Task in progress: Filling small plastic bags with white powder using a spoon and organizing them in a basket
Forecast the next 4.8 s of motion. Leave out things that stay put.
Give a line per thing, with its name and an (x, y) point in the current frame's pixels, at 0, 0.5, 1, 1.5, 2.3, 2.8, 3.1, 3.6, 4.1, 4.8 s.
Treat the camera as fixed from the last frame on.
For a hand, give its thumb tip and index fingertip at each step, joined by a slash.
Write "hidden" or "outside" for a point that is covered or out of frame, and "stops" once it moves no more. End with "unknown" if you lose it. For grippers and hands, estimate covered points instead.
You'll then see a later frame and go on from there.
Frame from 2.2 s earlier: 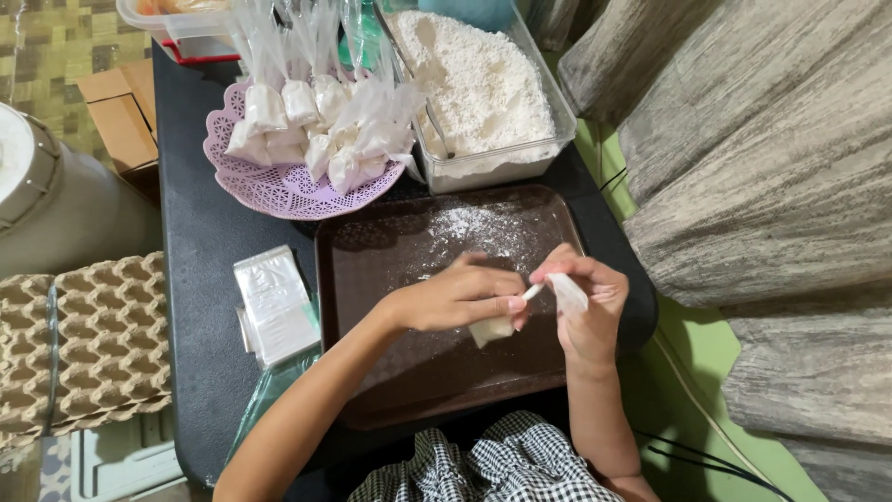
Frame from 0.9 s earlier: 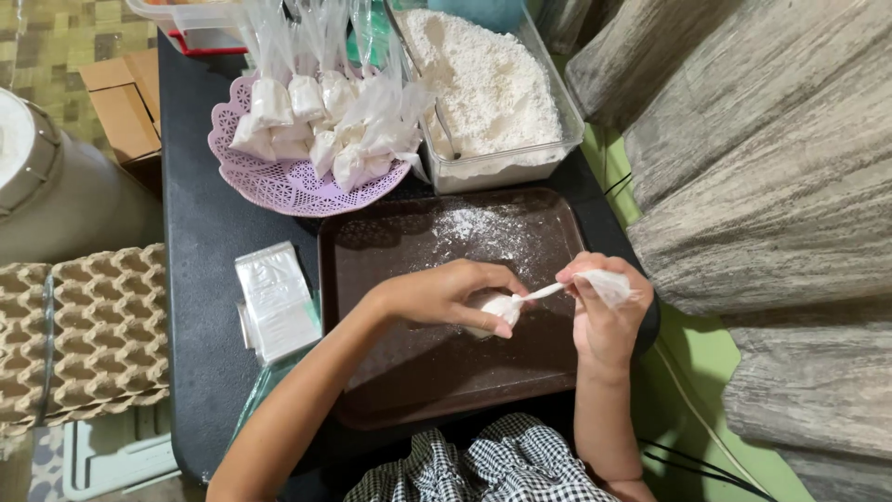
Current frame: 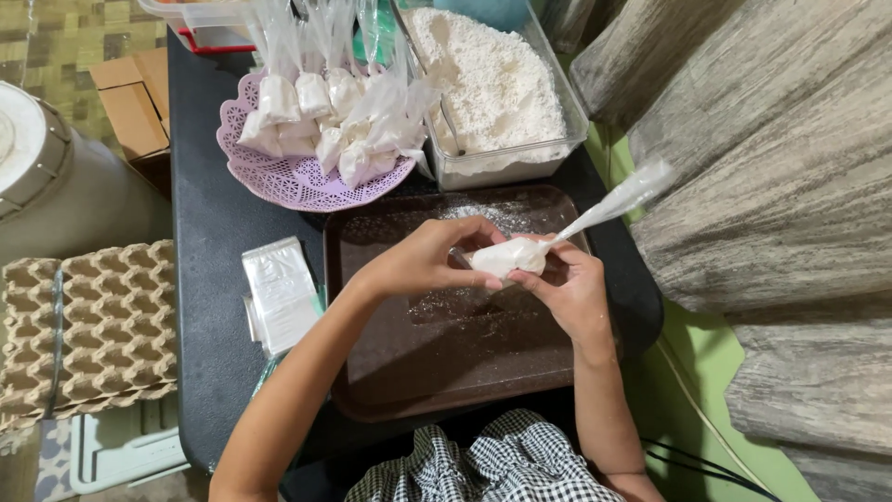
small tied bag of white powder: (513, 257) (531, 245) (338, 143) (350, 141) (349, 151) (346, 162) stops
narrow clear plastic bag: (252, 318) (252, 318) (252, 318) (252, 318) (252, 318) (252, 318) (252, 318) (252, 318) (264, 339) (278, 345)
left hand: (503, 288)/(504, 247) (508, 263)/(517, 224) (342, 173)/(323, 138) (334, 176)/(325, 159) (332, 175)/(325, 177) (414, 311)/(403, 315) (342, 322)/(324, 298) (254, 310)/(240, 295) (254, 316)/(244, 323) (257, 338)/(247, 345)
right hand: (509, 274)/(525, 241) (513, 261)/(529, 222) (604, 221)/(585, 200) (579, 223)/(570, 212) (578, 224)/(568, 217) (516, 308)/(527, 327) (461, 346)/(455, 309) (434, 361)/(426, 331) (436, 362)/(425, 337) (442, 360)/(432, 335)

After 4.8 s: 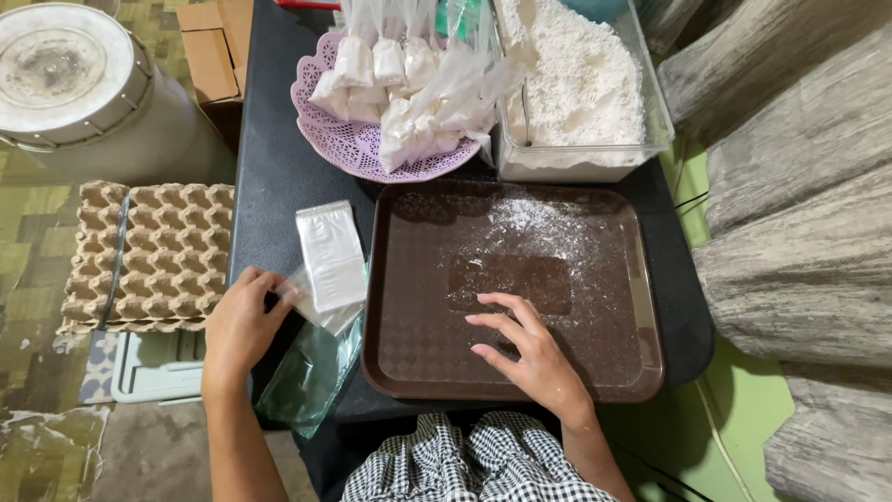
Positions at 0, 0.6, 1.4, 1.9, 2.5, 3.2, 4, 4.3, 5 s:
narrow clear plastic bag: (315, 303) (322, 315) (471, 416) (517, 360) (538, 354) (600, 309) (578, 313) (577, 307) (423, 343)
narrow clear plastic bag: hidden hidden hidden hidden hidden hidden (514, 337) (383, 354) (317, 375)
left hand: (296, 292)/(285, 297) (311, 302)/(308, 305) (497, 475)/(494, 467) (507, 457)/(508, 452) (516, 459)/(524, 442) (560, 303)/(540, 243) (523, 288)/(498, 314) (373, 280)/(380, 288) (303, 292)/(289, 280)
right hand: (475, 349)/(468, 322) (460, 356)/(451, 330) (445, 349)/(400, 343) (567, 277)/(549, 267) (586, 291)/(586, 297) (574, 200)/(563, 202) (590, 183)/(567, 200) (538, 193)/(521, 197) (327, 330)/(327, 290)

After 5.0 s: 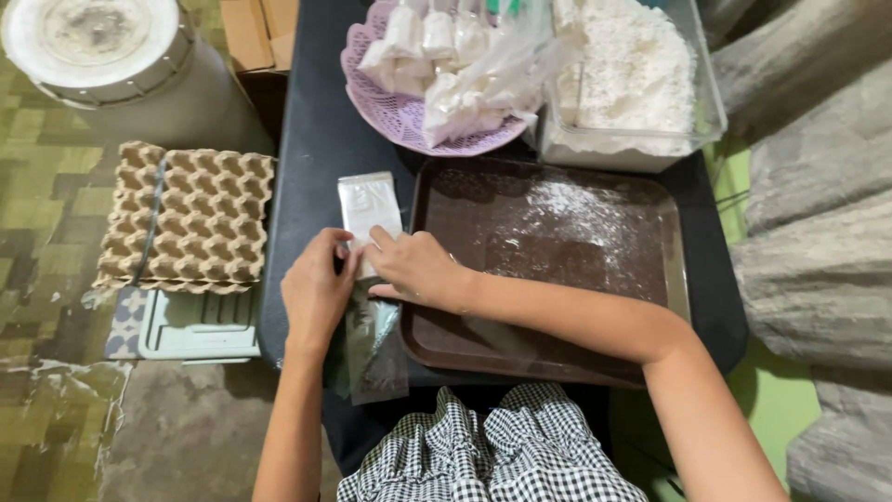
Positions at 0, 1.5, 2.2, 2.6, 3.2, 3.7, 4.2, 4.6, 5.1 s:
narrow clear plastic bag: (467, 315) (518, 301) (574, 278) (579, 265) (597, 285) (623, 262) (617, 243) (626, 236) (647, 235)
narrow clear plastic bag: (374, 328) (405, 303) stops
folded stack of clear plastic bags: (371, 216) (388, 223) (417, 210) stops
left hand: (358, 252)/(346, 239) (330, 231)/(327, 191) (585, 262)/(551, 234) (573, 215)/(561, 208) (592, 202)/(582, 202) (652, 198)/(636, 186) (654, 190)/(648, 187) (661, 166)/(658, 164) (671, 147)/(664, 150)
right hand: (374, 292)/(380, 254) (386, 281)/(383, 237) (586, 169)/(539, 159) (618, 142)/(572, 134) (583, 182)/(583, 182) (632, 174)/(638, 186) (661, 161)/(650, 152) (631, 184)/(635, 169) (617, 201)/(614, 197)

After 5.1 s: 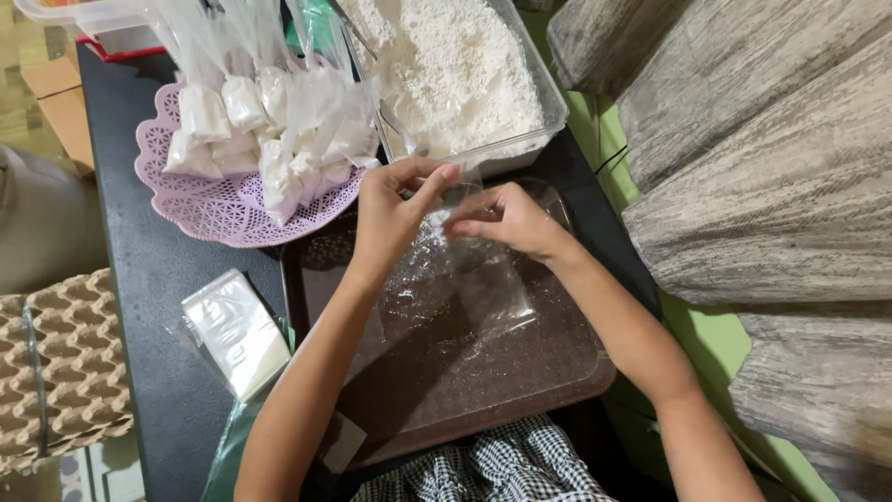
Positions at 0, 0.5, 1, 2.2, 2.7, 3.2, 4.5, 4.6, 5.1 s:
narrow clear plastic bag: (485, 262) (453, 223) (429, 215) (414, 219) (467, 274) (480, 294) (476, 289) (476, 289) (484, 270)
left hand: (464, 169)/(462, 171) (424, 153)/(417, 147) (380, 137)/(377, 140) (358, 133)/(351, 133) (449, 201)/(428, 201) (479, 215)/(455, 233) (473, 222)/(463, 224) (473, 221)/(466, 222) (464, 190)/(457, 206)
right hand: (445, 235)/(445, 227) (448, 246)/(449, 249) (449, 249)/(441, 242) (465, 267)/(459, 268) (484, 161)/(463, 141) (471, 199)/(476, 183) (464, 189)/(472, 186) (465, 185)/(470, 185) (475, 121)/(466, 90)

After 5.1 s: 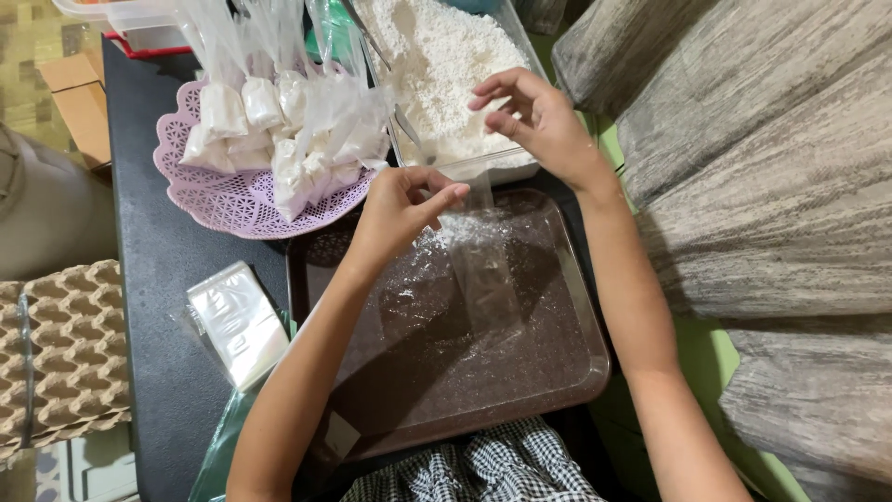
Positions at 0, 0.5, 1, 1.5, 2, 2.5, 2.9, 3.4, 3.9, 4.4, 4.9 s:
narrow clear plastic bag: (485, 265) (484, 273) (481, 271) (480, 270) (469, 266) (479, 260) (481, 256) (480, 253) (488, 247) (491, 232) (495, 239)
left hand: (469, 188)/(462, 203) (471, 201)/(455, 205) (473, 198)/(454, 205) (472, 199)/(453, 206) (463, 182)/(458, 192) (456, 179)/(457, 180) (456, 178)/(458, 174) (458, 179)/(460, 175) (458, 180)/(459, 175) (384, 126)/(362, 106) (412, 112)/(381, 79)
right hand: (484, 122)/(476, 95) (467, 183)/(492, 181) (468, 178)/(497, 191) (463, 177)/(481, 174) (475, 157)/(482, 160) (487, 149)/(492, 149) (472, 147)/(497, 167) (469, 145)/(498, 170) (474, 147)/(495, 169) (491, 125)/(516, 146) (470, 118)/(507, 135)

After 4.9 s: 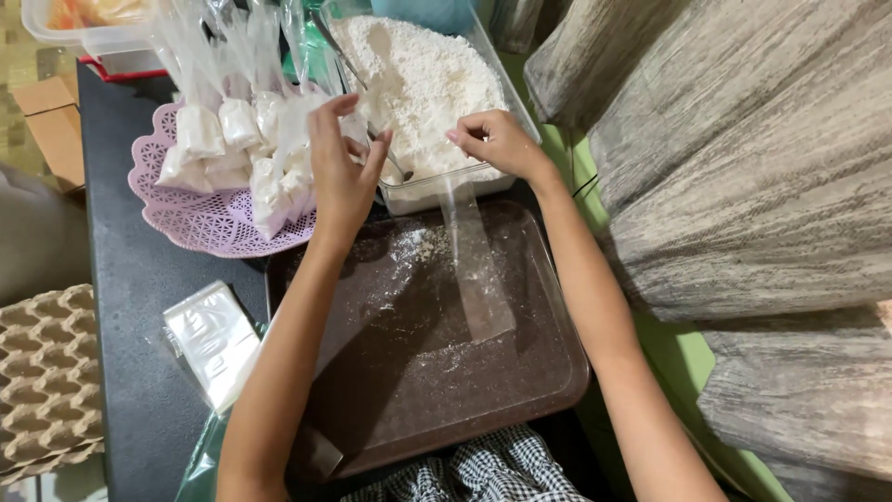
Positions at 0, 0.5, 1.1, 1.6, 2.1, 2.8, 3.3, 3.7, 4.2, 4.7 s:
metal spoon: (389, 153) (399, 165) (392, 158) (389, 156) (384, 155) (365, 143) (346, 114) (334, 62) (357, 55) (393, 71)
left hand: (388, 131)/(357, 100) (404, 129)/(412, 126) (383, 127)/(393, 131) (362, 127)/(380, 133) (343, 124)/(361, 127) (307, 119)/(329, 115) (259, 89)/(282, 80) (249, 16)/(278, 12) outside outside

